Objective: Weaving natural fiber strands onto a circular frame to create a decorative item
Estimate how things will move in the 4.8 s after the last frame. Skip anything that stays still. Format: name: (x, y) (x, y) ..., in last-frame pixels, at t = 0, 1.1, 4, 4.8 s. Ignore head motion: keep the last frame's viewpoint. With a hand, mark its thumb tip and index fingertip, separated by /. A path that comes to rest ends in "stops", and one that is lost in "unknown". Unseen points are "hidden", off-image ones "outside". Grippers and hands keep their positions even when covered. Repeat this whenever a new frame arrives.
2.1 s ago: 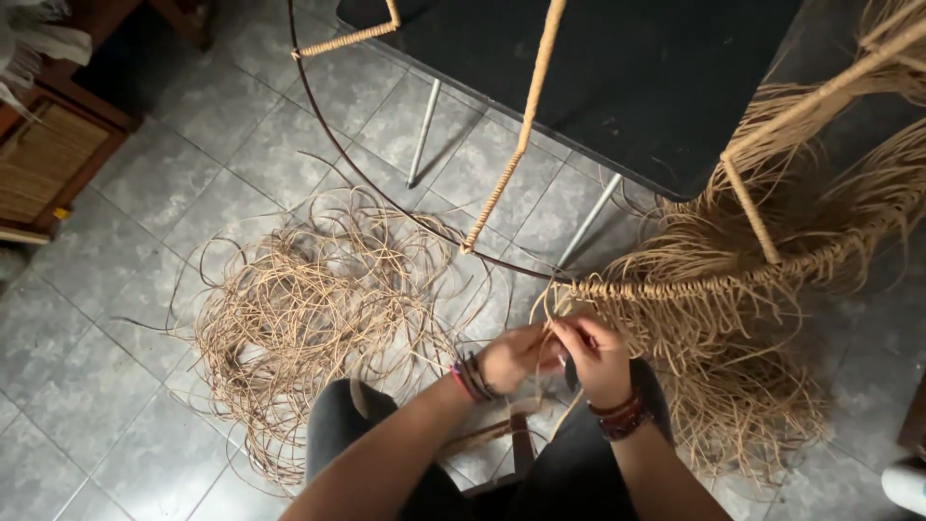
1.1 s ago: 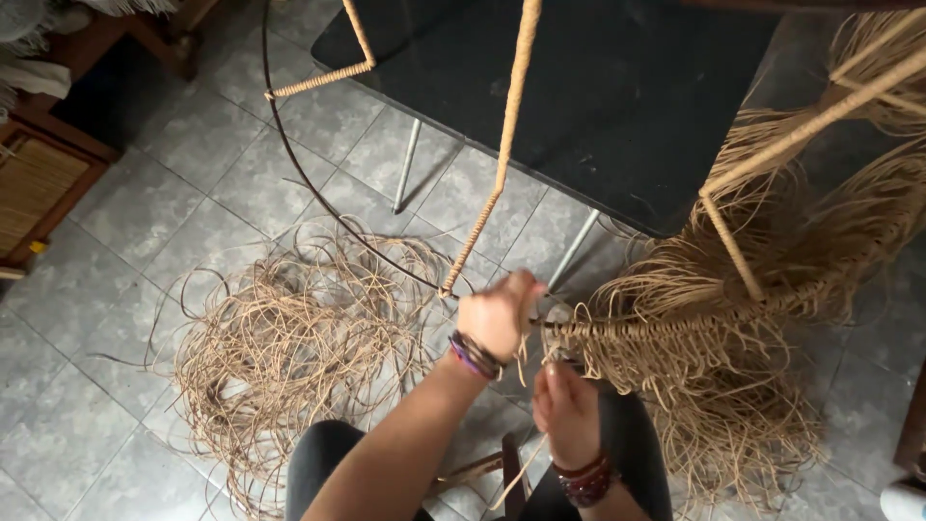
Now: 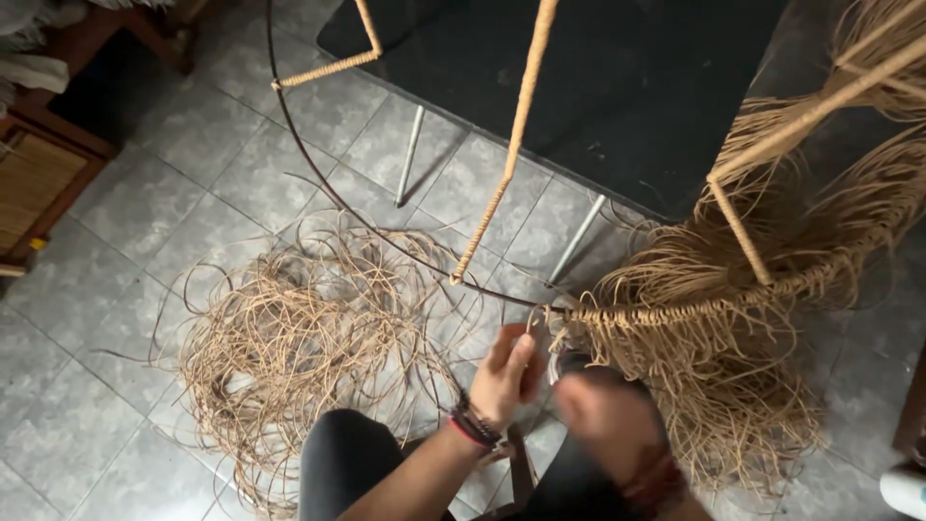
tan fiber strands: (541, 324) (572, 338) hidden hidden
tan fiber strands: hidden hidden (321, 365) (461, 401)
left hand: (525, 338)/(534, 337) (594, 361)/(584, 324) (342, 375)/(343, 368) (472, 420)/(481, 434)
right hand: (549, 387)/(562, 395) (604, 361)/(594, 355) (401, 417)/(387, 412) (450, 353)/(422, 359)

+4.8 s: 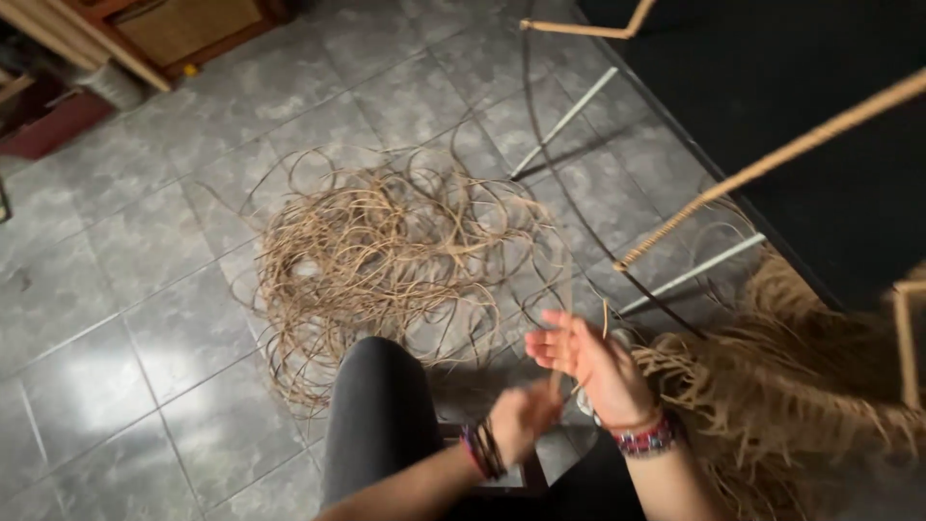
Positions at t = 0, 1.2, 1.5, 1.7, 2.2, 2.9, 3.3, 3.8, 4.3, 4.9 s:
tan fiber strands: (558, 373) (640, 400) (646, 439) (641, 454) (647, 445) (637, 435) (636, 406) (623, 380) (624, 389) (644, 397)
left hand: (553, 395)/(553, 411) (661, 361)/(685, 370) (678, 443)/(707, 421) (671, 456)/(706, 457) (692, 455)/(715, 454) (634, 453)/(688, 387) (508, 345)/(523, 331) (529, 380)/(492, 378) (535, 374)/(543, 361) (562, 373)/(575, 367)
right hand: (583, 325)/(543, 320) (623, 421)/(604, 449) (616, 444)/(591, 438) (601, 464)/(586, 462) (617, 446)/(610, 484) (647, 443)/(636, 435) (760, 501)/(757, 520) (728, 467)/(720, 457) (699, 447)/(700, 450) (700, 443)/(701, 443)

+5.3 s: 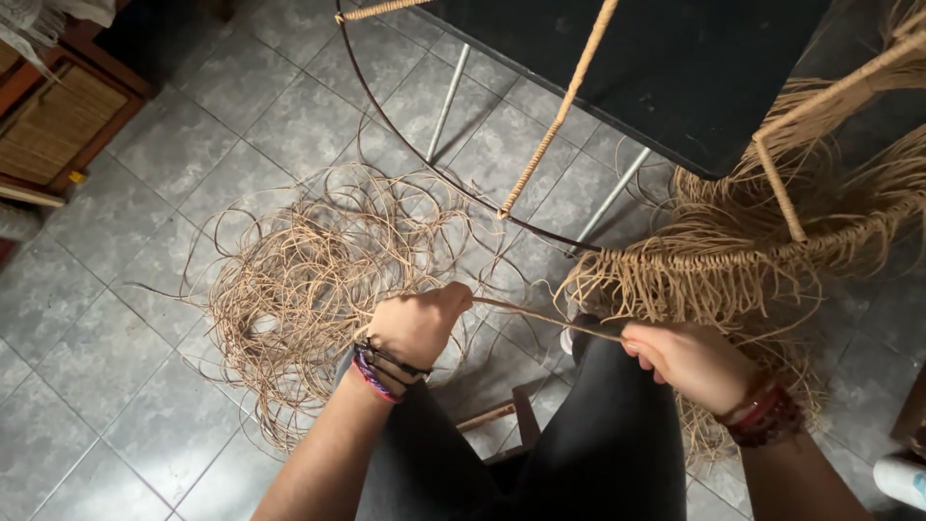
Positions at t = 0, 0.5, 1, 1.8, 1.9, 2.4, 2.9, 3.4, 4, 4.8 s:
tan fiber strands: (547, 318) (538, 307) (576, 221) (570, 285) (570, 277) (574, 284) (573, 300) stops
left hand: (465, 306)/(458, 303) (452, 294)/(450, 288) (545, 298)/(556, 286) (562, 329)/(563, 326) (570, 294)/(580, 291) (571, 308)/(562, 299) (552, 333)/(563, 334) (574, 395)/(575, 404) (567, 395)/(559, 402) (576, 340)/(570, 297)
right hand: (634, 349)/(643, 366) (643, 335)/(614, 316) (595, 242)/(589, 226) (573, 331)/(573, 331) (574, 326)/(589, 342) (583, 306)/(579, 301) (580, 297)/(582, 295) (584, 304)/(576, 297) stops

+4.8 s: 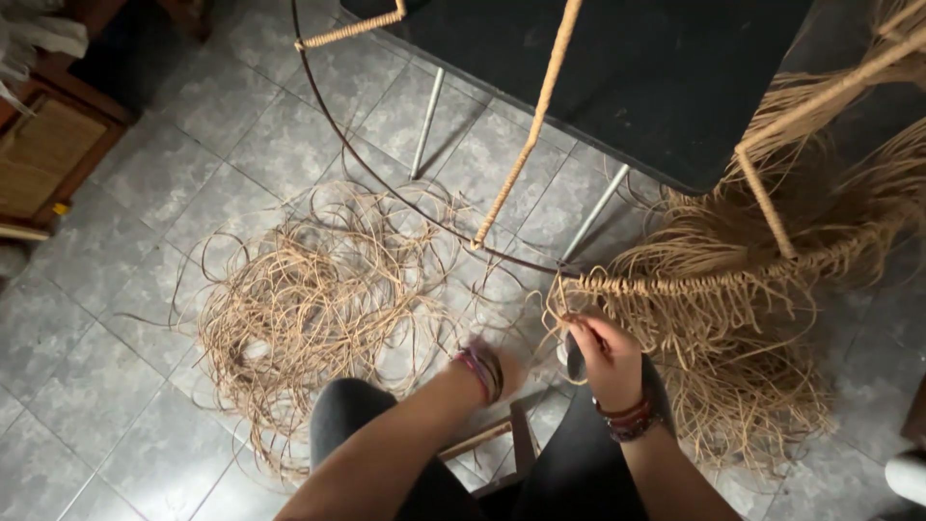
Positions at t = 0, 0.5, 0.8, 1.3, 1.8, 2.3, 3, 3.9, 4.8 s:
tan fiber strands: (558, 321) (564, 317) (563, 306) (556, 296) (535, 332) (545, 328) (579, 308) (583, 326) hidden
left hand: (565, 360)/(558, 314) (580, 317)/(568, 307) (565, 243)/(562, 248) (560, 194)/(551, 200) (539, 337)/(552, 336) (555, 325)/(564, 339) (625, 326)/(614, 295) (602, 377)/(609, 358) (418, 339)/(418, 331)
right hand: (569, 323)/(567, 317) (579, 328)/(574, 324) (583, 326)/(568, 328) (566, 347)/(551, 353) (538, 365)/(532, 360) (563, 278)/(566, 268) (668, 331)/(607, 308) (717, 372)/(700, 397) (467, 328)/(482, 317)

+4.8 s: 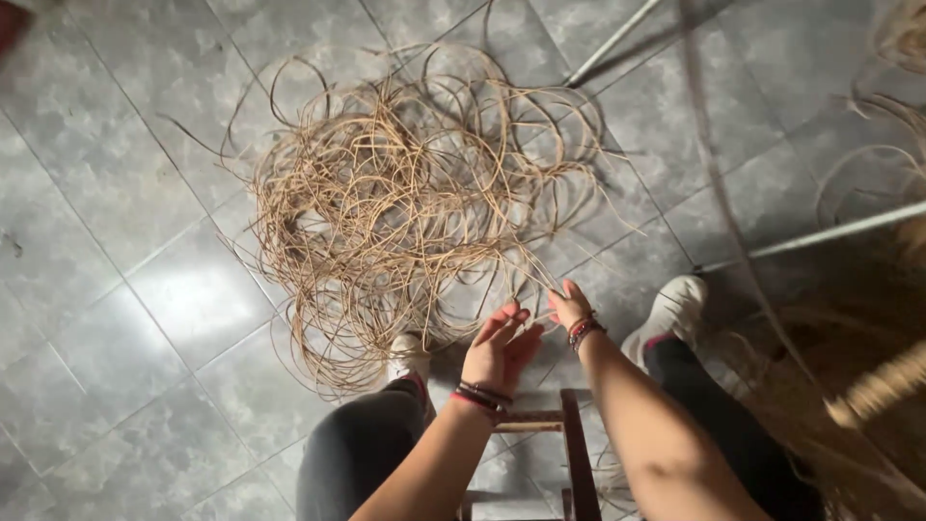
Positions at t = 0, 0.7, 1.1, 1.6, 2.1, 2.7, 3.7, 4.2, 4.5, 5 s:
tan fiber strands: (541, 278) (523, 305) (520, 322) (618, 379) (605, 355) (646, 425) (818, 481) (607, 443) (551, 393) (550, 415)
left hand: (515, 320)/(515, 307) (509, 296)/(551, 306) (522, 336)/(533, 350) outside (566, 454)/(587, 425) (650, 464)/(660, 434) outside/(711, 476) (578, 351)/(597, 371) (557, 375)/(572, 390) (500, 361)/(520, 379)
right hand: (544, 289)/(562, 280) (542, 330)/(554, 362) (612, 436)/(588, 423) (605, 374)/(593, 396) (618, 425)/(609, 449) outside/(666, 461) (772, 467)/(713, 475) (618, 519)/(598, 508) (585, 486)/(575, 477) (603, 469)/(589, 464)

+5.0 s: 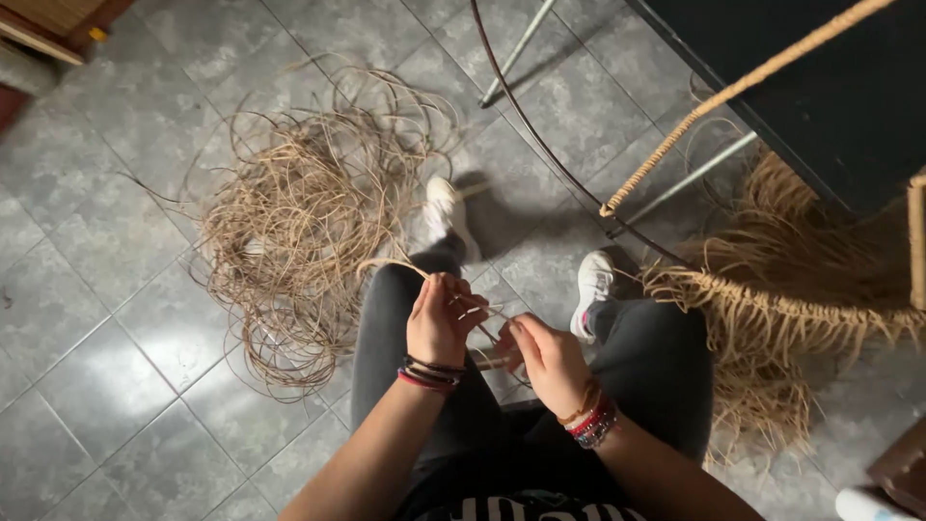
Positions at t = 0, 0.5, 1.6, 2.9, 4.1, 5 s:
tan fiber strands: (477, 307) (482, 299) (515, 305) (743, 330) (583, 307) (603, 388)
left hand: (439, 278)/(454, 289) (472, 286)/(490, 299) (515, 306)/(528, 323) (629, 378)/(649, 368) (584, 327)/(584, 310) (614, 416)/(629, 333)
right hand: (515, 330)/(508, 335) (545, 306)/(544, 304) (677, 359)/(697, 333) (735, 343)/(709, 355) (622, 358)/(608, 354) (623, 373)/(625, 378)

